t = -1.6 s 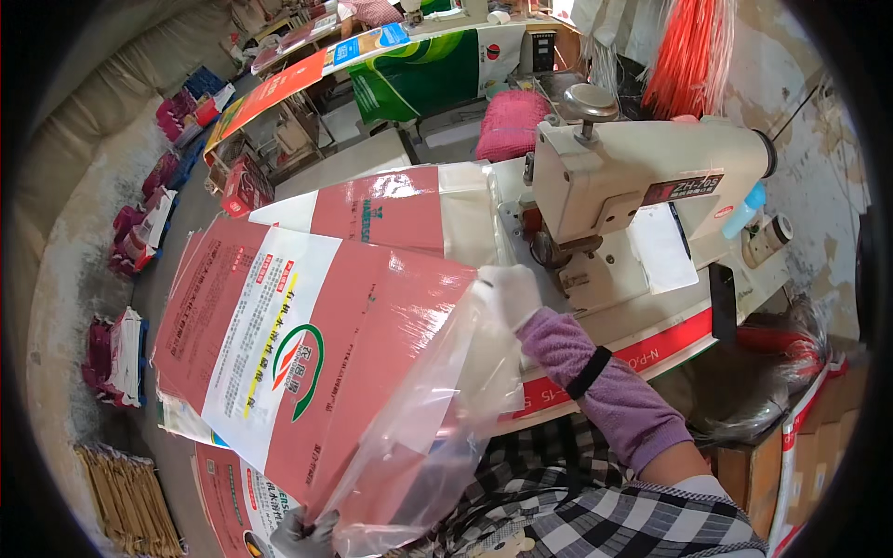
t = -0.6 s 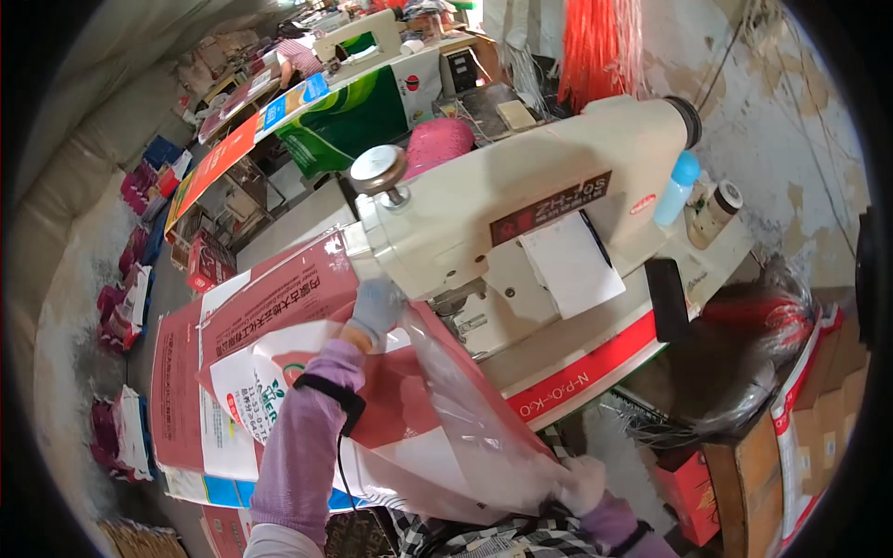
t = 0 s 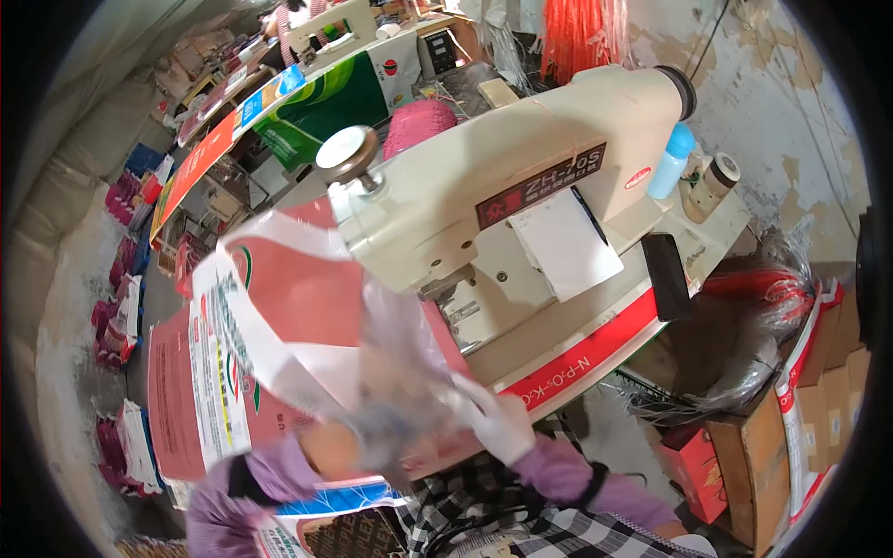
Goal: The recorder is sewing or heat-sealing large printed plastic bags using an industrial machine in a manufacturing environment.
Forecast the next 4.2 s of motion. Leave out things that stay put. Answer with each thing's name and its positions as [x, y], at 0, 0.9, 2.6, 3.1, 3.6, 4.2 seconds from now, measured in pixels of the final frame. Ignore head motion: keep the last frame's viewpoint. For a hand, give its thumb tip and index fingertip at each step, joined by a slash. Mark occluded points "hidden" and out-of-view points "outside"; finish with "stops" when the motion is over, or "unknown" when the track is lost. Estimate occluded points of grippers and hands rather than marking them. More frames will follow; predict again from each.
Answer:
pink and white printed plastic bag with clear liner: [321, 335] [336, 411] [373, 391] [346, 348] [323, 415] [292, 343]
left hand: [382, 412]/[386, 398] [452, 513]/[449, 500] [429, 459]/[423, 453] [180, 293]/[181, 278] [223, 533]/[216, 521] [225, 422]/[224, 404]
right hand: [466, 402]/[459, 378] [468, 479]/[467, 444] [433, 342]/[434, 307] [450, 412]/[442, 395] [458, 455]/[465, 444] [376, 408]/[382, 408]

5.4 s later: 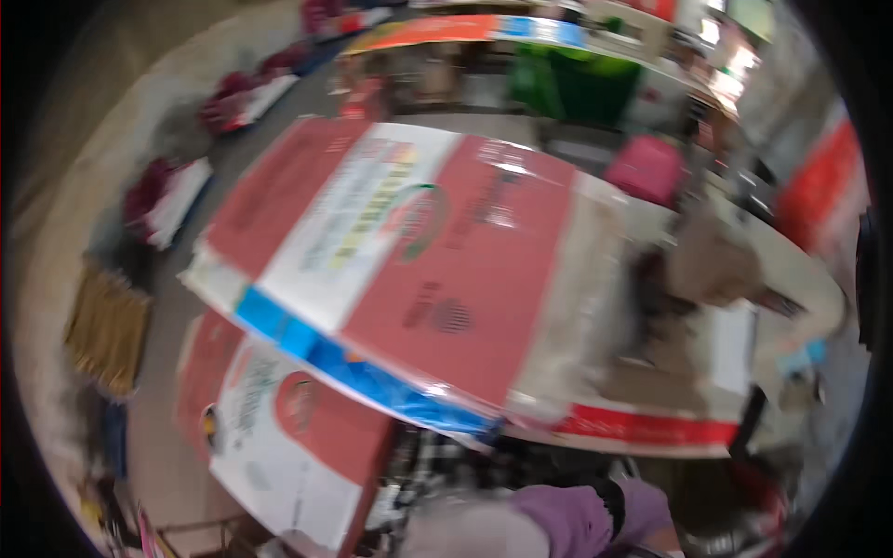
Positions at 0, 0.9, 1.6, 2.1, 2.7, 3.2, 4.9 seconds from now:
pink and white printed plastic bag with clear liner: [398, 258] [470, 239] [474, 238] [468, 242] [431, 276] [421, 286] [555, 355]
left hand: [273, 525]/[281, 516] [549, 356]/[545, 354] [513, 341]/[513, 336] [478, 366]/[477, 362] [380, 457]/[380, 443] [325, 445]/[316, 440] [609, 281]/[617, 282]
right hand: outside/[271, 523] [592, 342]/[576, 353] [565, 370]/[571, 380] [510, 377]/[513, 365] [492, 336]/[499, 331] [597, 332]/[594, 317] [587, 510]/[595, 496]

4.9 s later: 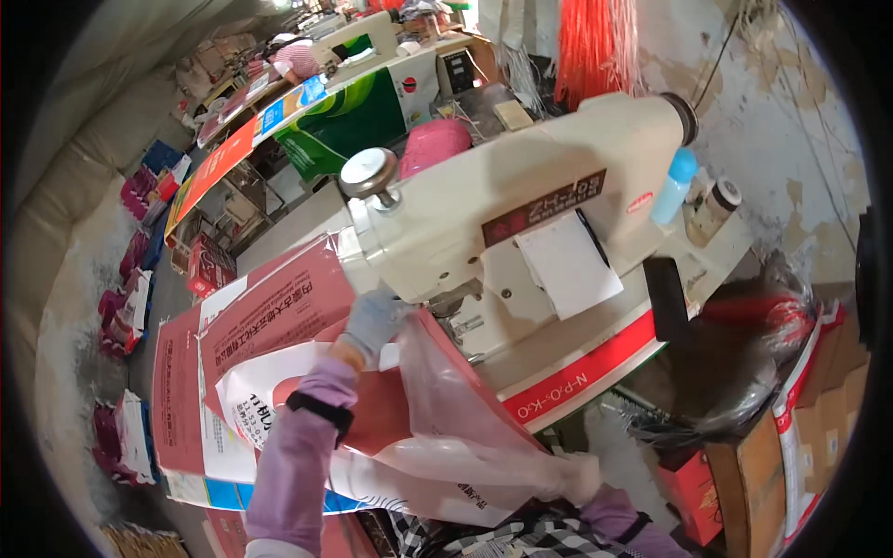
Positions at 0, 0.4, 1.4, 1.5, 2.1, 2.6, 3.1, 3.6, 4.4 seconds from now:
pink and white printed plastic bag with clear liner: [374, 412] [319, 352] [321, 417] [330, 417] [323, 402] [309, 403] [306, 409] [315, 410] [304, 404]
left hand: [395, 310]/[406, 302] [419, 479]/[419, 452] [476, 543]/[466, 529] [470, 548]/[461, 531] [424, 519]/[421, 511] [430, 493]/[417, 476] [406, 432]/[376, 403] [485, 471]/[455, 462] [451, 509]/[425, 486]
right hand: [546, 487]/[543, 472] [484, 447]/[475, 423] [466, 502]/[471, 459] [473, 498]/[476, 452] [439, 386]/[443, 376] [475, 476]/[478, 432] [482, 485]/[477, 441] [485, 437]/[484, 404] [458, 443]/[457, 389]

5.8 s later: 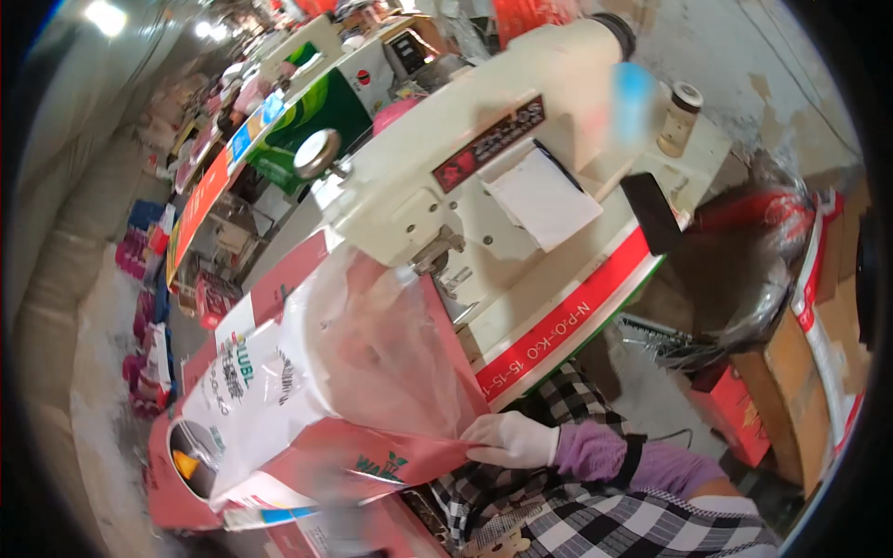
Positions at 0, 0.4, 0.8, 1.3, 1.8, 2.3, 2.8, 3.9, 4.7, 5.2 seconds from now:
pink and white printed plastic bag with clear liner: [300, 398] [299, 423] [313, 432] [322, 378] [302, 419] outside outside stops
pink and white printed plastic bag with clear liner: [286, 282] [286, 282] [286, 282] [286, 282] [286, 282] [286, 282] [286, 282] [286, 282] [262, 381] [268, 378]
left hand: [345, 477]/[334, 445] [415, 328]/[400, 301] [480, 363]/[461, 336] [275, 491]/[256, 480] [291, 522]/[305, 501] outside outside [402, 361]/[392, 359] [346, 368]/[350, 362] [353, 370]/[353, 366]
right hand: [474, 454]/[467, 447] [472, 467]/[491, 463] [499, 451]/[512, 447] [474, 430]/[476, 410] [401, 441]/[400, 424] [393, 512]/[369, 512] [440, 506]/[436, 496] [430, 351]/[434, 352] [381, 348]/[389, 368] [385, 358]/[395, 355]

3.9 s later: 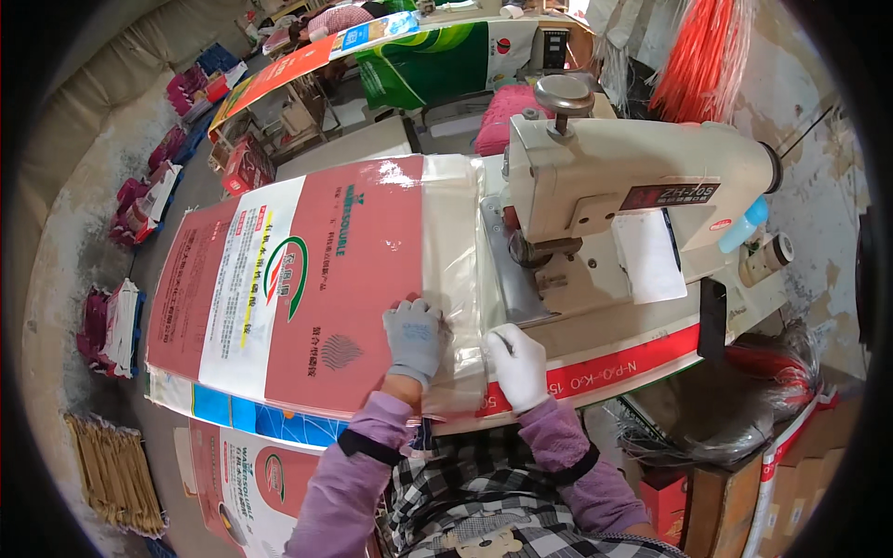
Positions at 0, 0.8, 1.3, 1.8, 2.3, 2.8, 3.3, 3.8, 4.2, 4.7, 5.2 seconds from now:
pink and white printed plastic bag with clear liner: [310, 286] [310, 286] [312, 284] [311, 287] [310, 289] [308, 287] [305, 290] [300, 288] [285, 293] [302, 339] [306, 353]
left hand: [443, 327]/[433, 319] [396, 307]/[403, 303] [405, 313]/[408, 309] [370, 306]/[377, 318] [389, 327]/[394, 321] [378, 318]/[384, 324] [312, 330]/[328, 326] [383, 365]/[374, 370] [374, 405]/[367, 401] [291, 516]/[286, 501] [287, 515]/[285, 504]
right hand: [494, 334]/[494, 336] [444, 305]/[437, 328] [438, 317]/[443, 317] [439, 302]/[432, 322] [413, 310]/[418, 332] [399, 321]/[403, 330] [439, 330]/[455, 290] [397, 388]/[389, 379] [390, 435]/[379, 448] [448, 315]/[460, 295] [468, 288]/[471, 286]

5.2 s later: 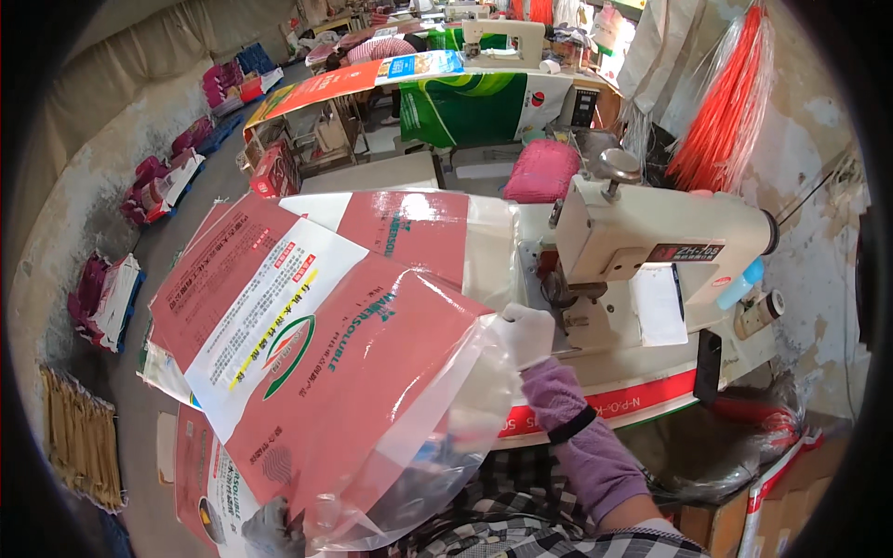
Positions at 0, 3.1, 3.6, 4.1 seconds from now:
pink and white printed plastic bag with clear liner: [314, 363] [438, 326] [444, 332] [416, 331]
left hand: [289, 517]/[289, 506] [556, 465]/[555, 456] [518, 509]/[519, 484] [529, 508]/[522, 508]
right hand: [498, 316]/[501, 315] [528, 420]/[525, 393] [525, 470]/[544, 425] [512, 358]/[515, 357]

